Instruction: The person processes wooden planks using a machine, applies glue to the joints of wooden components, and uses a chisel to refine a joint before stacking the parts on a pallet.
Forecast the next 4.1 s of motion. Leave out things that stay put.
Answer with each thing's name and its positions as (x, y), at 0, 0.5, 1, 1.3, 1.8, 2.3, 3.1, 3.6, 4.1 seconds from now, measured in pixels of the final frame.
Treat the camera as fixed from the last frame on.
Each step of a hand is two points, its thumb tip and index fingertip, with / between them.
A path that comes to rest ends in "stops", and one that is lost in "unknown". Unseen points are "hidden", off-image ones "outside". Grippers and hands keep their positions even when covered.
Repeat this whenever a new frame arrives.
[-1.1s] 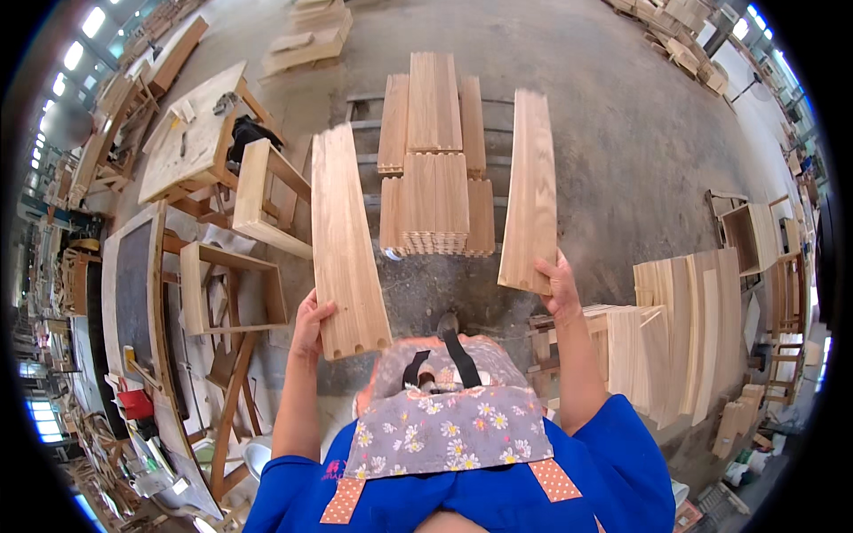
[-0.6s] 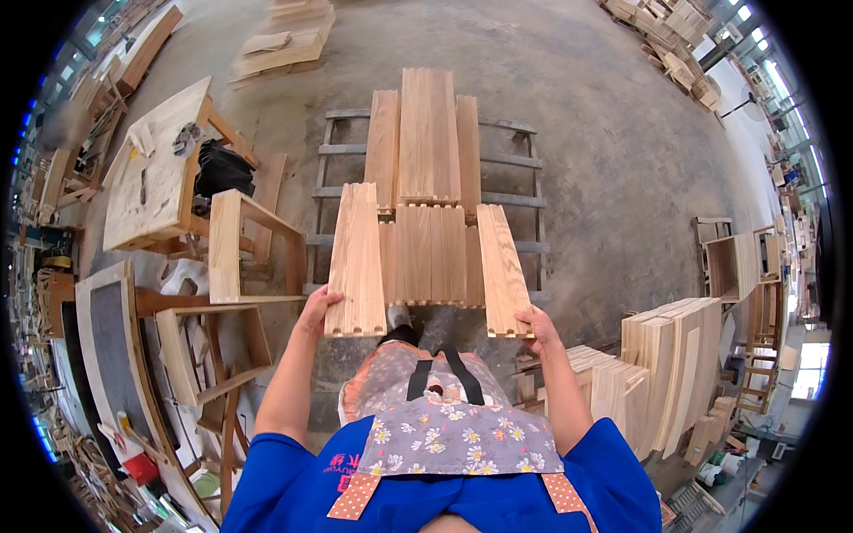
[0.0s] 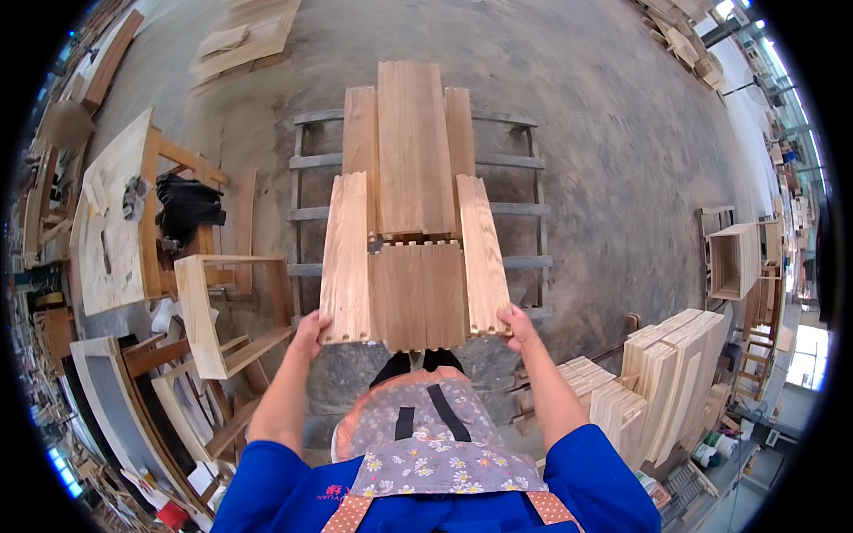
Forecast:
wooden plank with dovetailed ends: (346, 257) (351, 207) (347, 165) (362, 163) (362, 163) (362, 163) hidden hidden hidden
wooden plank with dovetailed ends: (482, 253) (481, 195) (469, 149) (466, 151) (466, 151) (466, 151) hidden hidden hidden
left hand: (330, 316)/(334, 308) (331, 270)/(334, 263) (328, 215)/(327, 214) (330, 290)/(320, 288) (394, 450)/(391, 450) (424, 447)/(425, 444) outside outside (573, 461)/(563, 458)
right hand: (497, 311)/(496, 300) (494, 249)/(496, 238) (483, 196)/(487, 189) (495, 264)/(499, 259) (534, 365)/(536, 370) (504, 308)/(509, 314) outside outside outside

